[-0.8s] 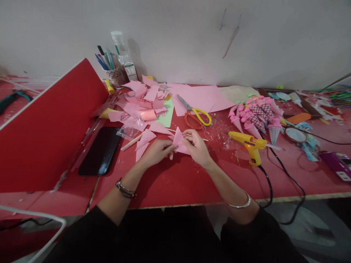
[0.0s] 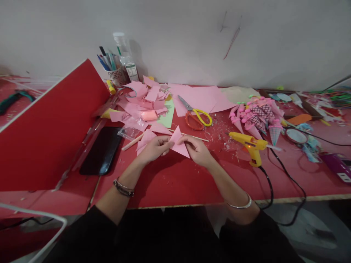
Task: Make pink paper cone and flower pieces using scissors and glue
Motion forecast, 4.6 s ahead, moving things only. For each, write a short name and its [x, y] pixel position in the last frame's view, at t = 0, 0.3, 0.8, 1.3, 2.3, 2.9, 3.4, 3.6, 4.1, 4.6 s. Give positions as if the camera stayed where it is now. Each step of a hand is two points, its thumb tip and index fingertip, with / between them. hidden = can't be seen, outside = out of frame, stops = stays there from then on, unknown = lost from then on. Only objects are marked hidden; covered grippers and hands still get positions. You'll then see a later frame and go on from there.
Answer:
folded pink paper piece: [179, 142] [179, 141] [180, 140] [180, 140] [182, 144] [184, 148] [178, 146] [174, 151] stops
left hand: [174, 143]/[166, 150] [176, 146]/[171, 152] [177, 147]/[180, 156] [180, 149]/[181, 157] [180, 148]/[177, 158] [181, 150]/[178, 161] [176, 146]/[172, 158] [179, 146]/[176, 157] [176, 144]/[165, 156] [174, 139]/[165, 153]
right hand: [185, 145]/[178, 147] [181, 146]/[178, 147] [182, 141]/[187, 145] [181, 141]/[185, 139] [178, 143]/[183, 149] [184, 136]/[186, 148] [176, 144]/[183, 158] [173, 150]/[182, 161] [175, 147]/[182, 157] [172, 150]/[180, 159]

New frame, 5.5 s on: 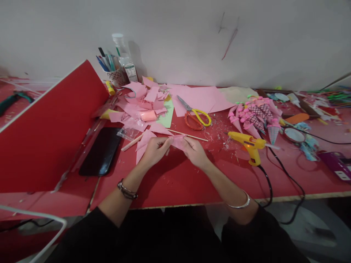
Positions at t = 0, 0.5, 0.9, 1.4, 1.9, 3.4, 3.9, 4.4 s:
folded pink paper piece: [178, 142] [176, 141] [176, 141] [172, 142] [172, 142] [169, 150] [169, 149] [174, 154]
left hand: [172, 138]/[166, 154] [170, 137]/[169, 148] [169, 136]/[173, 142] [177, 143]/[178, 141] [174, 140]/[171, 149] [117, 144]/[106, 130] [139, 137]/[134, 123] [175, 147]/[166, 156]
right hand: [179, 139]/[183, 149] [178, 140]/[183, 151] [178, 142]/[182, 151] [177, 142]/[182, 154] [178, 144]/[184, 154] [175, 148]/[175, 155] [175, 148]/[178, 156] [179, 149]/[183, 152]

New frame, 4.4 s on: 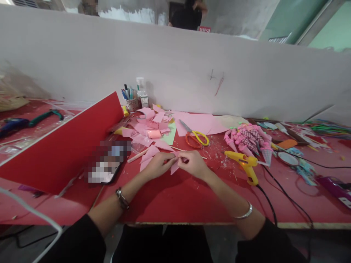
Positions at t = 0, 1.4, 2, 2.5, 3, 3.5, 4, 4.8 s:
folded pink paper piece: [175, 165] [177, 167] [177, 162] [181, 165] [176, 159] [177, 151] [177, 153] [175, 156]
left hand: [176, 158]/[168, 166] [176, 162]/[168, 177] [177, 160]/[176, 167] [178, 167]/[175, 172] [173, 154]/[169, 165] [173, 155]/[172, 162] [177, 161]/[174, 152] [173, 160]/[175, 161]
right hand: [180, 161]/[184, 164] [192, 153]/[193, 158] [177, 163]/[175, 157] [180, 160]/[178, 159] [182, 159]/[180, 149] [182, 156]/[181, 156] [181, 158]/[180, 158] [174, 166]/[174, 158]

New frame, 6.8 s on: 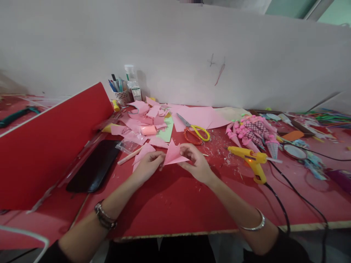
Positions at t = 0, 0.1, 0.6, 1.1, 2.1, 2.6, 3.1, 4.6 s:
folded pink paper piece: [174, 154] [174, 154] [169, 150] [162, 146] [167, 151] [172, 152] [173, 153] [170, 152]
left hand: [164, 156]/[161, 167] [166, 156]/[164, 167] [167, 152]/[166, 164] [161, 148]/[158, 157] [167, 155]/[162, 165] [170, 157]/[166, 168] [171, 158]/[170, 167] [169, 155]/[168, 166]
right hand: [176, 162]/[177, 151] [178, 158]/[177, 159] [186, 151]/[184, 150] [196, 153]/[193, 153] [189, 151]/[185, 152] [179, 156]/[178, 157] [175, 162]/[176, 158] [177, 158]/[176, 157]

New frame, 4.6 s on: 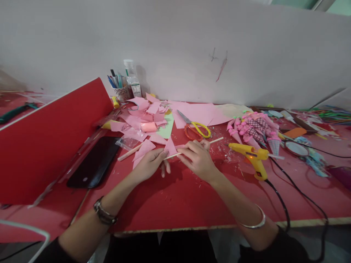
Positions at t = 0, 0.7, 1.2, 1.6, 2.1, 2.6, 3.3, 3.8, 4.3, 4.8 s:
folded pink paper piece: [170, 148] [170, 151] [172, 154] [177, 158] [179, 157] [179, 160] [180, 159] [174, 160] [176, 161] [174, 164]
thin wooden stick: [194, 148] [192, 149] [189, 154] [189, 155] [188, 159] [191, 164] [190, 163] [195, 163] stops
left hand: [170, 152]/[168, 162] [172, 158]/[166, 167] [173, 160]/[166, 172] [173, 163]/[169, 172] [170, 164]/[165, 166] [173, 164]/[166, 176] [174, 162]/[164, 168] [169, 153]/[163, 169] [172, 157]/[161, 170] [173, 159]/[167, 168]
right hand: [177, 154]/[176, 153] [177, 155]/[175, 157] [172, 162]/[176, 162] [173, 161]/[177, 163] [174, 162]/[172, 162] [174, 166]/[167, 166] [175, 163]/[176, 172] [174, 161]/[169, 161] [173, 164]/[170, 168] [174, 162]/[177, 174]

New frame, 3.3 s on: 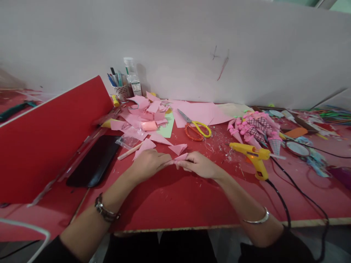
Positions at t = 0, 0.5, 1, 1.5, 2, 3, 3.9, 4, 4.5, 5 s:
folded pink paper piece: [180, 159] [174, 159] [176, 160] [175, 163] [172, 158] [171, 159] [179, 155] [179, 153] [176, 158] [175, 156]
thin wooden stick: [191, 163] [196, 162] [194, 164] [195, 165] [196, 165] [200, 164] [195, 154] [195, 153] [187, 152] [192, 146]
left hand: [174, 161]/[164, 167] [170, 152]/[163, 168] [172, 156]/[161, 169] [174, 158]/[167, 168] [171, 152]/[162, 167] [169, 151]/[161, 167] [166, 156]/[162, 166] [164, 154]/[162, 164] [165, 158]/[170, 154] [162, 152]/[165, 148]
right hand: [175, 163]/[176, 172] [174, 160]/[169, 160] [173, 163]/[171, 168] [175, 162]/[177, 174] [172, 161]/[176, 163] [176, 160]/[176, 158] [184, 155]/[179, 148] [185, 154]/[180, 149] [182, 157]/[173, 151] [182, 146]/[183, 149]

